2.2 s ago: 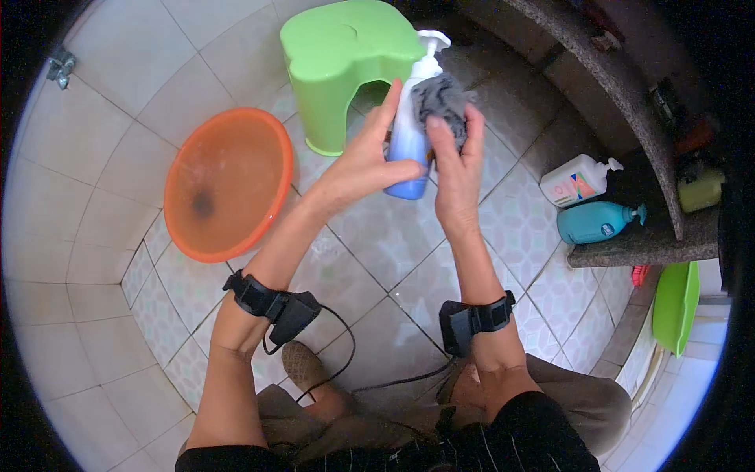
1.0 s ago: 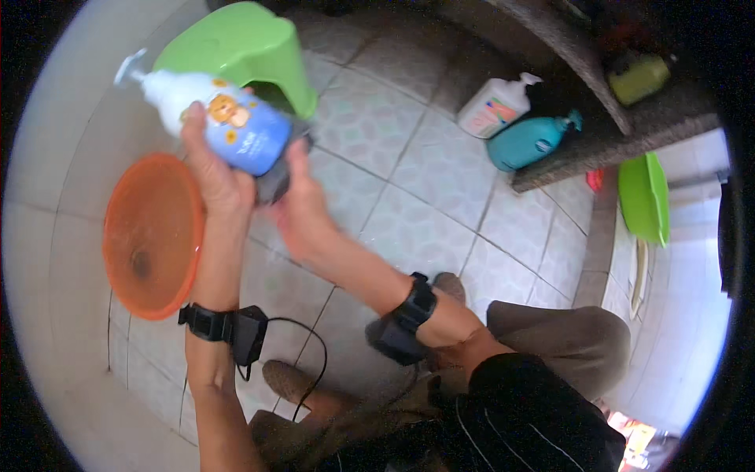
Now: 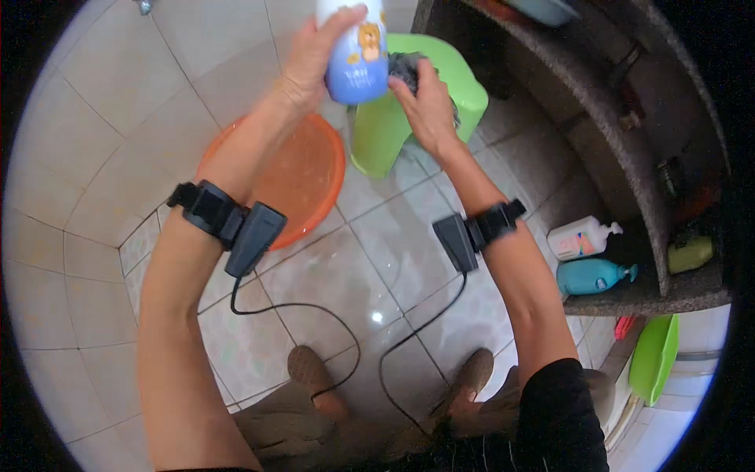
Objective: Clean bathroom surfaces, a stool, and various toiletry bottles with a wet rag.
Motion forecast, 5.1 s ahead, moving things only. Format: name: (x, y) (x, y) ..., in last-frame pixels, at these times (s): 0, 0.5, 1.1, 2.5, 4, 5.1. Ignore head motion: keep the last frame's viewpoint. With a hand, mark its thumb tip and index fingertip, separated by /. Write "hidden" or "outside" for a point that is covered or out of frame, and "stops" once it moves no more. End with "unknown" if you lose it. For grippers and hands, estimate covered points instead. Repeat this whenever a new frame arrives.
blue and white pump bottle with bear picture: (355, 45) (423, 77) (671, 183) (680, 221) stops
gray rag: (407, 71) (402, 78) (396, 85) stops
orange cleaner bottle with curved white neck: hidden (704, 202) (704, 202) hidden (666, 88) (531, 202)
yellow bottle cap: hidden hidden hidden hidden (674, 96) (601, 137)
left hand: (366, 11)/(368, 16) (408, 29)/(444, 60) (487, 96)/(477, 106) (589, 120)/(590, 103) (583, 128)/(587, 103) (507, 231)/(509, 187)
right hand: (395, 85)/(417, 70) (445, 52)/(430, 51) (661, 181)/(684, 178) (697, 176)/(699, 164) (672, 111)/(682, 95) (583, 147)/(597, 137)

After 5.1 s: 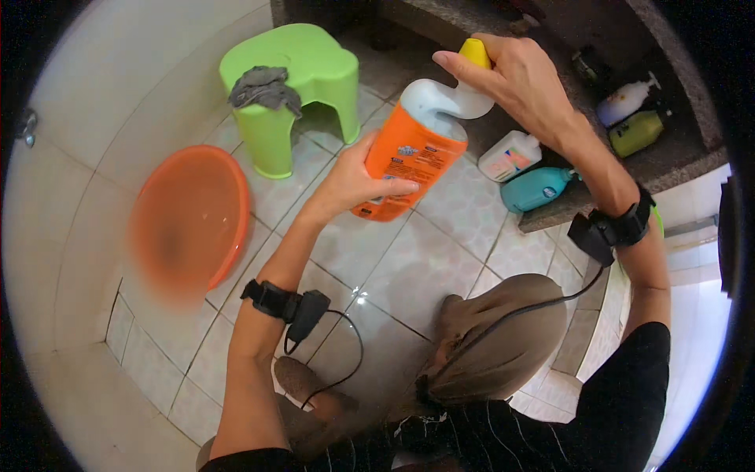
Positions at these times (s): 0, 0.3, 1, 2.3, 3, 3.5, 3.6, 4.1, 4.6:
gray rag: (264, 90) (264, 90) (235, 118) (285, 200) (289, 197) (281, 193) (292, 200) (281, 191) (318, 217)
orange cleaner bottle with curved white neck: (413, 151) (359, 176) (278, 244) (270, 244) (259, 228) (259, 222) (269, 220) (270, 220) (285, 234)
yellow bottle cap: (474, 53) (377, 68) (259, 175) (248, 181) (249, 181) (245, 174) (258, 172) (243, 173) (261, 187)
left hand: (412, 184)/(402, 139) (370, 206)/(375, 173) (305, 258)/(285, 231) (294, 248)/(273, 226) (288, 225)/(257, 200) (286, 214)/(257, 201) (290, 213)/(262, 200) (288, 218)/(262, 196) (294, 243)/(281, 208)
right hand: (454, 71)/(473, 54) (353, 84)/(373, 82) (246, 123)/(234, 111) (289, 208)/(290, 189) (287, 206)/(282, 188) (288, 209)/(276, 192) (293, 200)/(283, 181) (282, 193)/(276, 182) (285, 201)/(273, 195)

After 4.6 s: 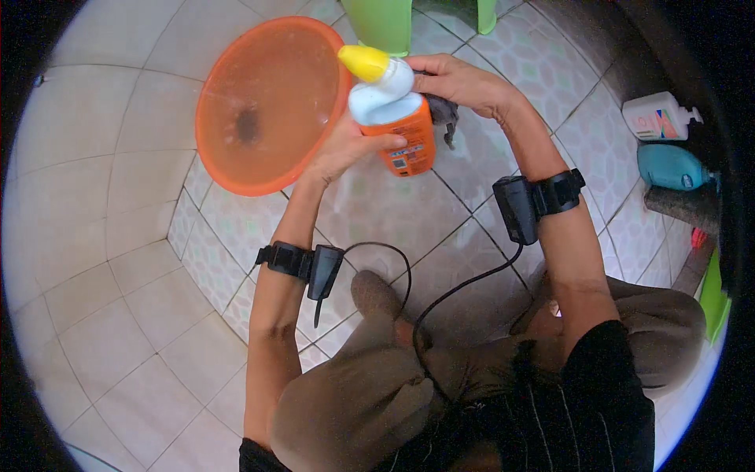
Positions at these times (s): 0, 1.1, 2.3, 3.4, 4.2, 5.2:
gray rag: (442, 112) (375, 80) (361, 76) (435, 121) (390, 64) (386, 77)
orange cleaner bottle with curved white neck: (395, 127) (348, 97) (346, 107) (389, 100) (375, 96) (353, 79)
yellow bottle cap: (363, 63) (304, 84) (568, 98) stops
left hand: (403, 141)/(388, 94) (385, 120)/(373, 88) (381, 127)/(365, 84) (398, 124)/(380, 62) (404, 111)/(396, 79) (388, 106)/(377, 68)
right hand: (398, 84)/(380, 76) (386, 94)/(373, 75) (374, 93)/(360, 70) (431, 88)/(424, 80) (393, 62)/(386, 48) (390, 104)/(377, 84)

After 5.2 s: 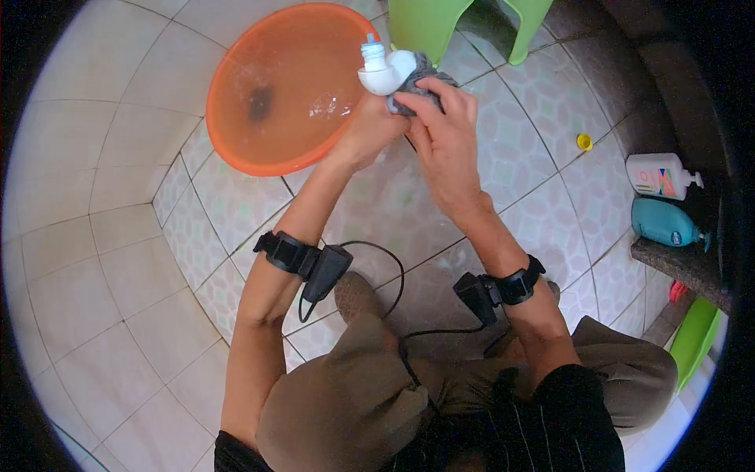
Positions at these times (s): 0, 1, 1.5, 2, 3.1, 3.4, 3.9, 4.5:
gray rag: (422, 86) (521, 143) (524, 219) (439, 123) (430, 121) (444, 128) (442, 132) (451, 137)
orange cleaner bottle with curved white neck: (389, 80) (465, 109) (458, 130) (458, 130) (466, 90) (473, 87) (465, 91) (463, 107)
left hand: (415, 114)/(412, 74) (478, 140)/(454, 83) (520, 246)/(530, 186) (423, 125)/(411, 116) (427, 77)/(447, 56) (433, 76)/(440, 65) (427, 92)/(439, 79) (441, 146)/(440, 102)
right hand: (419, 113)/(412, 90) (548, 150)/(542, 133) (548, 224)/(536, 205) (500, 122)/(495, 121) (489, 77)/(483, 86) (485, 56)/(479, 64) (490, 88)/(483, 97) (493, 115)/(489, 121)

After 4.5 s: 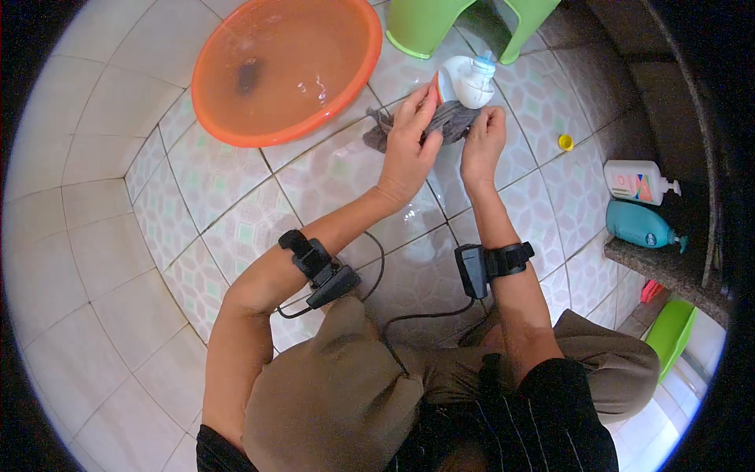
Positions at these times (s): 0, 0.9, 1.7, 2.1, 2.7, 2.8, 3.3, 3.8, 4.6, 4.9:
gray rag: (439, 122) (437, 67) (418, 110) (419, 122) (418, 136) (409, 142) (387, 153) (387, 153) (389, 164) (473, 81)
orange cleaner bottle with curved white neck: (460, 87) (457, 99) (440, 92) (457, 109) (312, 17) (308, 25) (302, 49) (292, 20) (403, 50) (414, 40)
left hand: (428, 129)/(432, 86) (431, 71)/(435, 43) (453, 70)/(463, 82) (423, 111)/(416, 110) (417, 146)/(419, 122) (408, 128)/(405, 102) (337, 84)/(285, 47) (353, 56)/(280, 20) (428, 100)/(391, 35) (441, 74)/(389, 2)
right hand: (479, 106)/(474, 111) (437, 105)/(473, 75) (449, 119)/(453, 87) (482, 100)/(490, 84) (352, 6)/outside (329, 16)/outside (313, 37)/(316, 40) (306, 9)/outside (399, 177)/(394, 153) (470, 95)/(483, 72)

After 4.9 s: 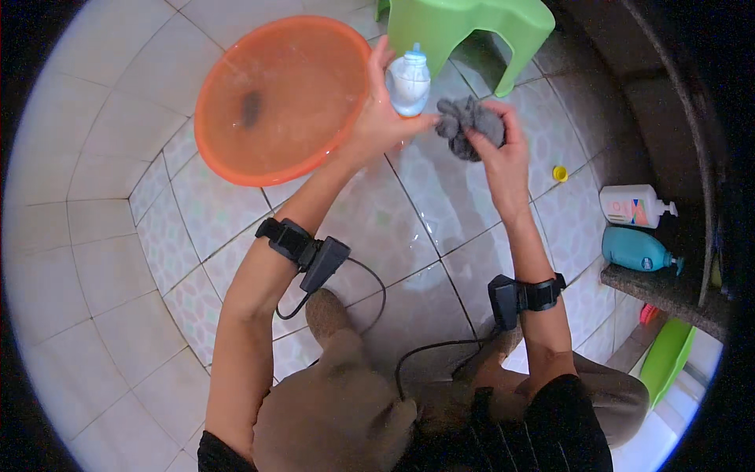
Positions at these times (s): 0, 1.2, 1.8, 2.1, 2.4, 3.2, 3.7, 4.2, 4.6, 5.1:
gray rag: (468, 125) (425, 76) (437, 75) (437, 45) (414, 83) (408, 81) (426, 120) (437, 222) stops
orange cleaner bottle with curved white neck: (408, 90) (400, 124) (394, 104) (414, 108) (424, 123) (413, 123) (402, 89) (405, 93) (409, 95) (423, 89)
yellow bottle cap: (559, 173) (559, 173) (559, 173) (559, 173) (559, 173) (559, 173) (559, 173) (508, 166) (439, 161) (304, 115)
left hand: (438, 115)/(388, 40) (435, 103)/(432, 65) (422, 112)/(422, 67) (433, 128)/(439, 88) (426, 146)/(437, 110) (414, 145)/(422, 112) (422, 99)/(422, 80) (426, 91)/(420, 73) (404, 98)/(390, 66) (298, 109)/(305, 105)
right hand: (466, 136)/(479, 111) (414, 76)/(431, 44) (443, 82)/(435, 38) (440, 59)/(432, 29) (424, 103)/(389, 82) (416, 97)/(396, 70) (428, 140)/(436, 101) (542, 157)/(553, 144) (442, 172)/(446, 149) (311, 111)/(314, 102)

